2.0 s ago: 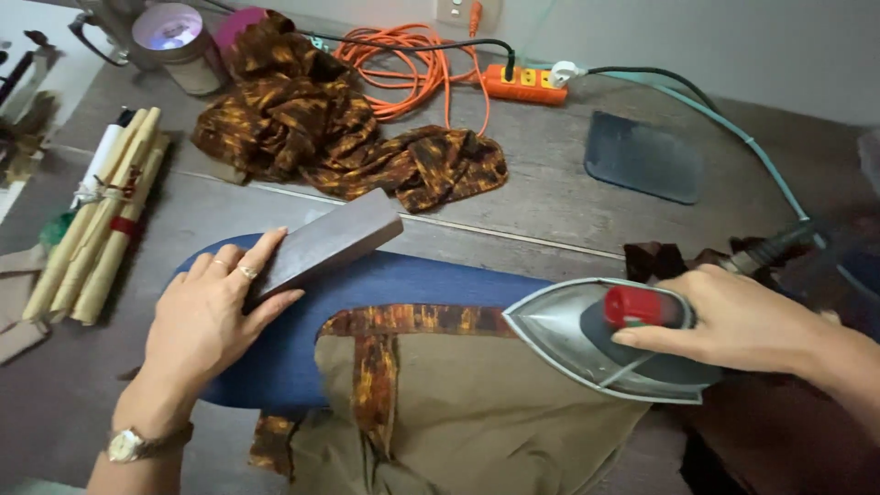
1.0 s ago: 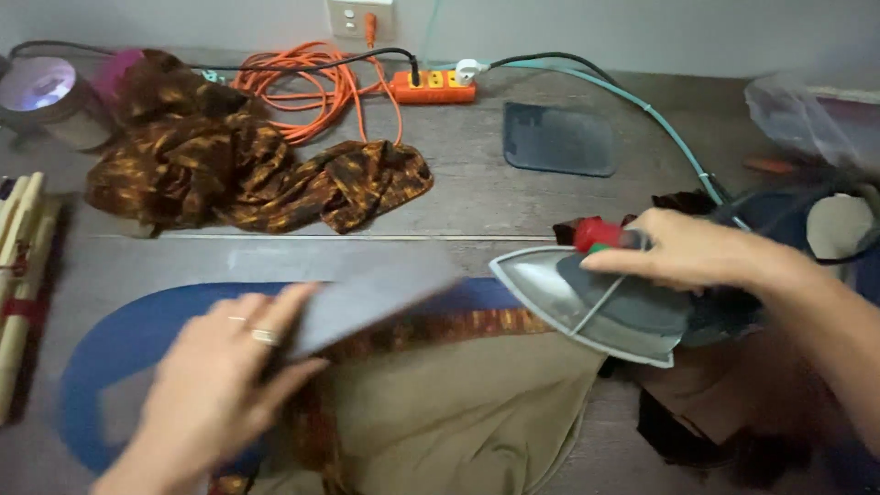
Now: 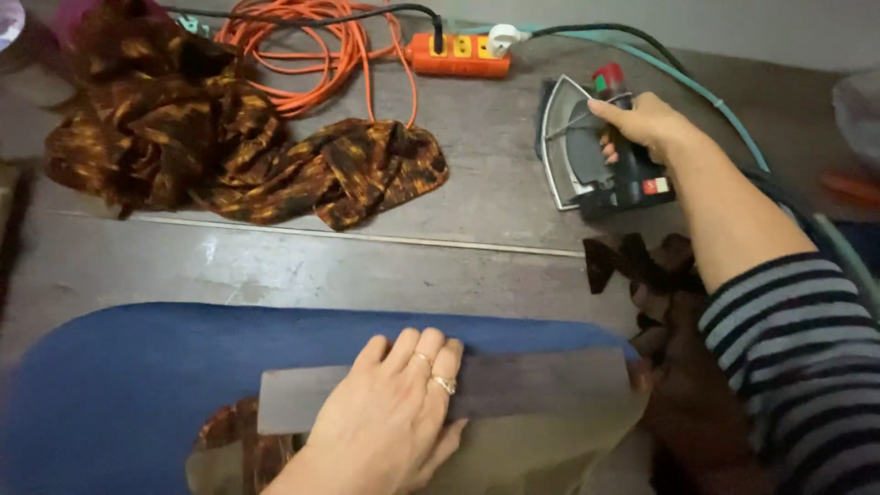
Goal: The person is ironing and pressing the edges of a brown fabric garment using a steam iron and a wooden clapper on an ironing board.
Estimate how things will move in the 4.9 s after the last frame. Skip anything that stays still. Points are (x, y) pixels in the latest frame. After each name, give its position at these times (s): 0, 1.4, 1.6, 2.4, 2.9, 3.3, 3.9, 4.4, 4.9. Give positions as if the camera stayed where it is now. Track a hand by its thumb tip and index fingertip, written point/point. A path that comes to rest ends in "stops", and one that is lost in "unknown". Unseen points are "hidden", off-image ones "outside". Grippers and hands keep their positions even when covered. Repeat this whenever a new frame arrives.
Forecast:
long wooden clapper: (443, 392) (101, 404) (93, 425) stops
brown garment with patterned trim: (495, 454) (495, 454) (426, 479) outside (568, 478) outside (435, 461) (441, 466) (445, 449)
left hand: (473, 424)/(453, 346) (166, 404)/(98, 329) (251, 407)/(231, 380) outside outside outside (298, 407)/(254, 434) (319, 384)/(285, 406) (326, 383)/(287, 406)
right hand: (590, 104)/(611, 134) (468, 391)/(470, 388) (387, 421)/(387, 428) unknown

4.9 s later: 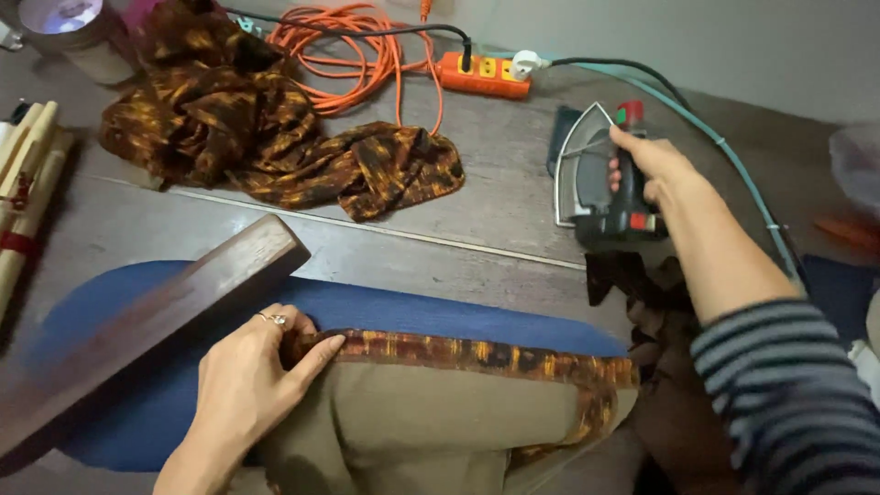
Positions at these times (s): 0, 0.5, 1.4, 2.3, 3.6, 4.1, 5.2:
steam iron with red knob: (609, 179) (668, 321) (548, 394) (464, 377) (390, 369) (574, 380) (616, 161)
long wooden clapper: (144, 341) (144, 341) (144, 341) (144, 341) (144, 341) (162, 310) (497, 356)
brown garment with patterned trim: (440, 412) (421, 431) (367, 444) (397, 456) (391, 468) stops
left hand: (338, 338)/(300, 355) (297, 352)/(276, 330) (293, 324)/(280, 324) (255, 376)/(242, 381) (197, 374)/(201, 355) (179, 357)/(157, 290) (504, 382)/(509, 304)
right hand: (610, 130)/(623, 155) (703, 305)/(704, 318) (541, 407)/(617, 422) (420, 376)/(522, 367) (328, 376)/(439, 353) (548, 370)/(650, 382) (609, 127)/(621, 141)

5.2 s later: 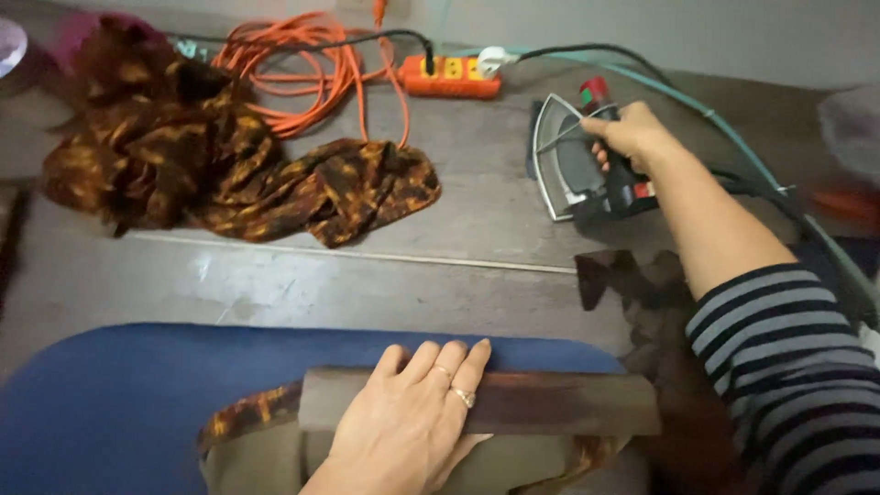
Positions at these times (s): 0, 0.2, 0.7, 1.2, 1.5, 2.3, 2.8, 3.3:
long wooden clapper: (476, 404) (476, 404) (338, 370) (179, 415) (46, 433) (34, 460) stops
brown garment with patterned trim: (495, 461) (495, 461) (495, 461) (495, 461) outside outside outside outside
left hand: (487, 431)/(485, 342) (486, 430)/(463, 360) (384, 422)/(313, 334) (260, 428)/(195, 379) (129, 426)/(49, 383) outside outside/(357, 488) outside
right hand: (581, 123)/(595, 136) (580, 124)/(593, 139) (747, 296)/(733, 292) (609, 391)/(595, 375) (562, 407)/(560, 381) outside outside outside

